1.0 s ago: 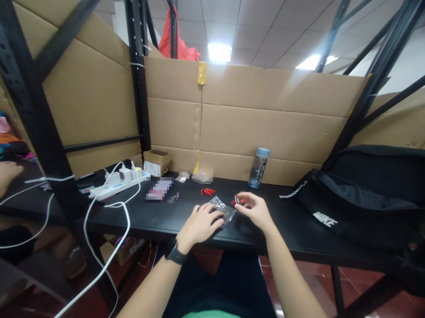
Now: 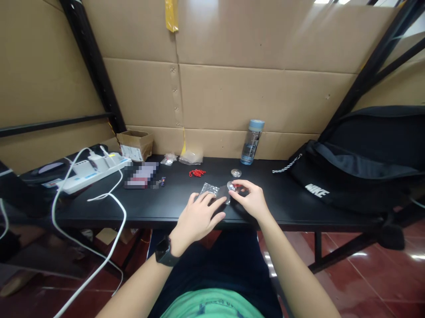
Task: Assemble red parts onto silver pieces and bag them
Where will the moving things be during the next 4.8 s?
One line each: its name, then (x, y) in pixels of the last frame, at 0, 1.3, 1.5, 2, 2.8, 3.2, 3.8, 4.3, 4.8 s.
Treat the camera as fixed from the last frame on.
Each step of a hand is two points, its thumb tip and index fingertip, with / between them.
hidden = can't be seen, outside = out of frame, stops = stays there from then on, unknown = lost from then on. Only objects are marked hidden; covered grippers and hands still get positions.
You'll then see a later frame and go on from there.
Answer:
clear plastic bag: (214, 193) (215, 190) (215, 190) (213, 190) (215, 194) (217, 195) (219, 200) (222, 203) (220, 198)
silver disc assembly with red parts: (232, 186) (229, 193) (226, 196) (223, 193) (218, 193) (219, 194) (222, 193) (222, 195) (221, 197)
left hand: (224, 213)/(227, 199) (223, 215)/(228, 205) (223, 215)/(228, 205) (223, 216)/(228, 208) (223, 222)/(226, 225) (225, 214)/(228, 204) (222, 221)/(225, 214) (208, 208)/(216, 198) (211, 201)/(212, 204)
right hand: (232, 190)/(232, 184) (228, 202)/(229, 194) (232, 202)/(230, 193) (225, 197)/(228, 194) (221, 196)/(223, 196) (229, 196)/(228, 190) (223, 198)/(222, 190) (237, 200)/(231, 196) (231, 199)/(231, 203)

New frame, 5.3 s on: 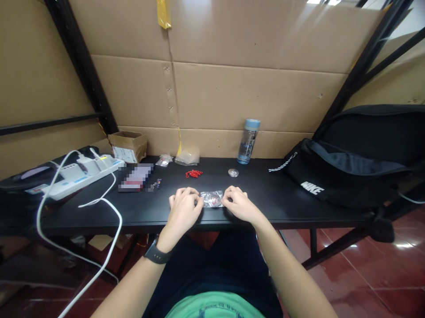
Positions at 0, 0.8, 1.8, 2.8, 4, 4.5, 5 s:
clear plastic bag: (212, 200) (210, 198) (181, 178) hidden hidden hidden hidden
silver disc assembly with red parts: (214, 200) (211, 198) (179, 178) hidden hidden hidden hidden
clear plastic bag: hidden hidden hidden hidden hidden (181, 152) (201, 174)
left hand: (203, 198)/(201, 208) (207, 200)/(211, 197) (178, 173)/(178, 173) (180, 160)/(183, 156) (184, 155)/(184, 155) (180, 142)/(179, 143) (195, 176)/(197, 177)
right hand: (224, 199)/(225, 208) (225, 204)/(211, 194) (215, 203)/(213, 190) (214, 205)/(212, 202) (215, 205)/(213, 202) (215, 205)/(213, 202) (218, 203)/(217, 200)

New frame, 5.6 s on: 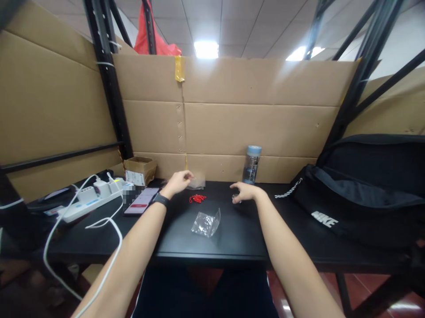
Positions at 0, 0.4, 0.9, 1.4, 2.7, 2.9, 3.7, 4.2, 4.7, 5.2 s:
round silver disc: (236, 198) (235, 197) (235, 197) (235, 189) (213, 190) (213, 190) (212, 189) stops
small red part: hidden hidden (187, 197) (191, 184) (208, 190) (209, 189) (208, 188) stops
left hand: (191, 180)/(193, 178) (191, 199)/(191, 195) (187, 200)/(189, 197) (192, 185)/(190, 186) (211, 193)/(211, 189) (211, 192)/(211, 190) stops
right hand: (236, 201)/(230, 186) (234, 202)/(232, 193) (237, 202)/(234, 194) (234, 196)/(230, 186) (215, 197)/(213, 185) (214, 198)/(212, 185) (213, 197)/(212, 182) (210, 198)/(210, 184) stops

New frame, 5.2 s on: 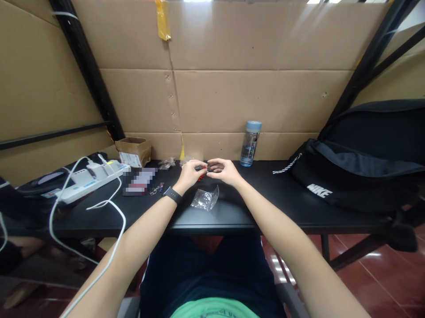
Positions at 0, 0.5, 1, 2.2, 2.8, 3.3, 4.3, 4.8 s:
left hand: (207, 169)/(208, 168) (209, 170)/(208, 168) (210, 170)/(208, 168) (207, 168)/(209, 168) (207, 168)/(207, 165) (209, 168)/(209, 167) (207, 169)/(208, 168) (212, 173)/(212, 160)

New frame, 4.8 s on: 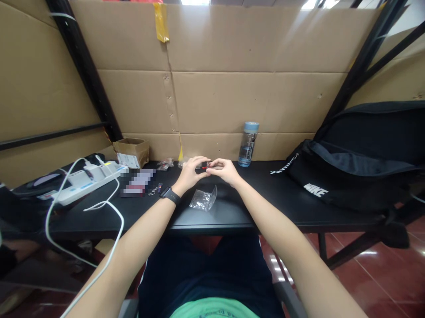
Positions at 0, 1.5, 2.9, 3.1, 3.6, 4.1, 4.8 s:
round silver disc: (209, 165) (217, 175) (221, 173) (221, 173) hidden hidden hidden
small red part: (208, 165) (218, 174) (221, 172) (221, 172) hidden hidden hidden
round silver disc: hidden hidden (233, 175) (226, 165) (210, 166) (209, 168) (206, 168)
left hand: (210, 174)/(211, 161) (189, 173)/(196, 166) (197, 170)/(197, 171) (202, 167)/(203, 165) (207, 168)/(208, 168) stops
right hand: (208, 170)/(211, 167) (221, 172)/(221, 174) (234, 179)/(230, 171) (227, 172)/(224, 161) (210, 173)/(210, 160) (208, 176)/(208, 162) (207, 177)/(207, 164)

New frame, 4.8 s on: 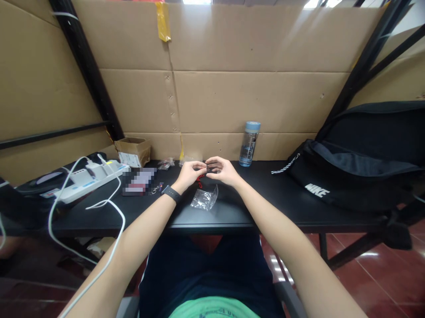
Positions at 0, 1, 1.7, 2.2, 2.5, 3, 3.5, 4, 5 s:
left hand: (208, 170)/(207, 168) (209, 170)/(208, 169) (210, 169)/(208, 168) (211, 169)/(209, 169) (210, 170)/(209, 169) (211, 170)/(210, 169) (207, 166)/(207, 164) (208, 171)/(207, 161) (211, 178)/(213, 176)
right hand: (208, 176)/(208, 163) (208, 175)/(209, 163) (207, 174)/(208, 163) (207, 175)/(207, 165) (208, 175)/(205, 167) (207, 175)/(204, 167) (206, 174)/(210, 165) (210, 170)/(210, 167) (212, 173)/(212, 174)

